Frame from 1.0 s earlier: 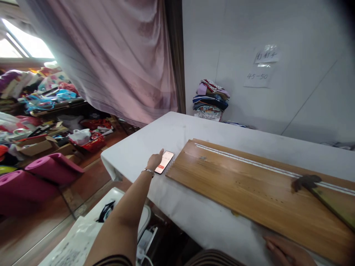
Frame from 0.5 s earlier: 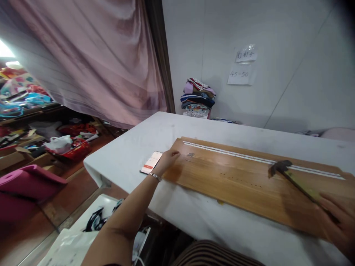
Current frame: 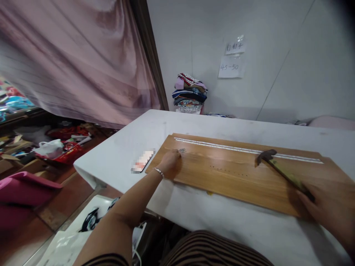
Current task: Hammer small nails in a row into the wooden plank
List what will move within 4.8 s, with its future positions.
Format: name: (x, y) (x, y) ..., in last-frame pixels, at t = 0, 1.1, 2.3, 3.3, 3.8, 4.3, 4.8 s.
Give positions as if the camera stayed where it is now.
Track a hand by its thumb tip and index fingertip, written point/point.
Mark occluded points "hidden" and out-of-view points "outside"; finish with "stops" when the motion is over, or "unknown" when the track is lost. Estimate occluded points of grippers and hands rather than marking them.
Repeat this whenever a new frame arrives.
claw hammer with yellow and black handle: hidden (294, 196) (273, 191) (281, 194) (304, 199) (311, 223) (332, 260)
small metal nail: hidden (193, 157) (209, 163) hidden hidden hidden hidden
left hand: (178, 157)/(180, 159) (192, 159)/(193, 159) (208, 163)/(209, 163) (219, 180)/(218, 182) (221, 180)/(223, 182) (219, 196)/(219, 200) (198, 187)/(196, 187)

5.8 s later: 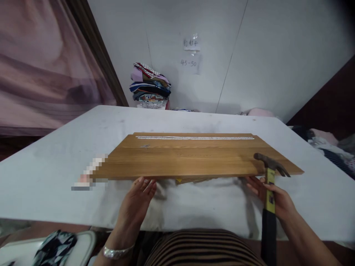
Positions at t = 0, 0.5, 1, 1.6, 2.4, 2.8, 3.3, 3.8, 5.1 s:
claw hammer with yellow and black handle: (270, 199) (273, 190) (273, 189) (263, 200) (263, 199) (235, 186) (224, 185) (223, 184) (204, 181)
left hand: (143, 180)/(145, 177) (137, 165)/(137, 164) (136, 165)/(137, 163) (150, 183)/(148, 182) (153, 189)/(150, 189) (173, 158)/(174, 160) (175, 158)/(178, 158) (176, 159)/(178, 159) (178, 160)/(179, 161)
right hand: (263, 185)/(262, 180) (267, 172)/(270, 169) (266, 171)/(268, 167) (252, 184)/(255, 180) (250, 189)/(252, 186) (224, 173)/(222, 174) (213, 173)/(210, 173) (212, 174)/(211, 173) (188, 170)/(186, 155)

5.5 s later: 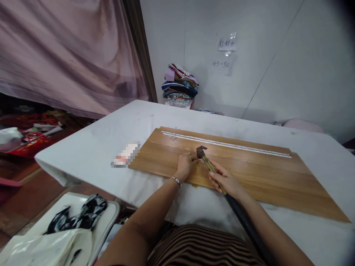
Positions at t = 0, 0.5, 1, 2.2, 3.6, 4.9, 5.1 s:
left hand: (198, 160)/(198, 161) (197, 160)/(198, 161) (197, 161)/(198, 160) (189, 160)/(189, 158) stops

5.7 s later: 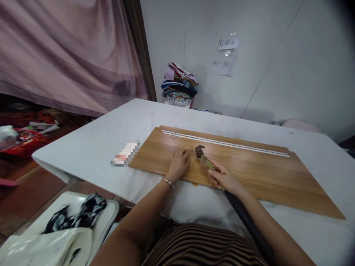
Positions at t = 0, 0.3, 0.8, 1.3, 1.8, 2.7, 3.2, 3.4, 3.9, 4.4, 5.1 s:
claw hammer with yellow and black handle: (222, 187) (222, 187) (223, 185) (193, 162) (185, 162) stops
left hand: (189, 159)/(189, 158) (189, 158)/(189, 158) (188, 157)/(191, 156) (198, 134)/(199, 142) (192, 160)/(191, 162) (190, 159)/(188, 161) stops
right hand: (207, 172)/(206, 158) (207, 172)/(205, 158) (208, 169)/(207, 155) (200, 162)/(200, 143) (211, 192)/(203, 189) stops

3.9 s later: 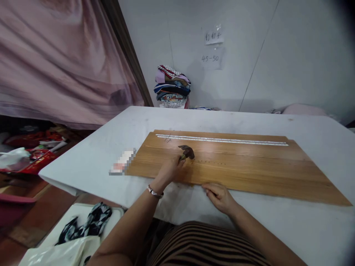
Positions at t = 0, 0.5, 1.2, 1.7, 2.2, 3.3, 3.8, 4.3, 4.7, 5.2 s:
right hand: (208, 190)/(200, 189) (208, 190)/(200, 188) (208, 190)/(200, 189) (208, 190)/(199, 188) (208, 190)/(200, 188) (208, 190)/(200, 188) (208, 190)/(199, 188) (226, 172)/(220, 168) (241, 154)/(240, 150) (240, 157)/(238, 154)

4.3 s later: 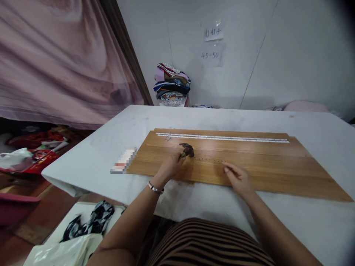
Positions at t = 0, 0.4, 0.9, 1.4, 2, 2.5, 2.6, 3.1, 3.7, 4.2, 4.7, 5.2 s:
right hand: (226, 169)/(221, 165) (241, 152)/(240, 148) (240, 154)/(239, 152) stops

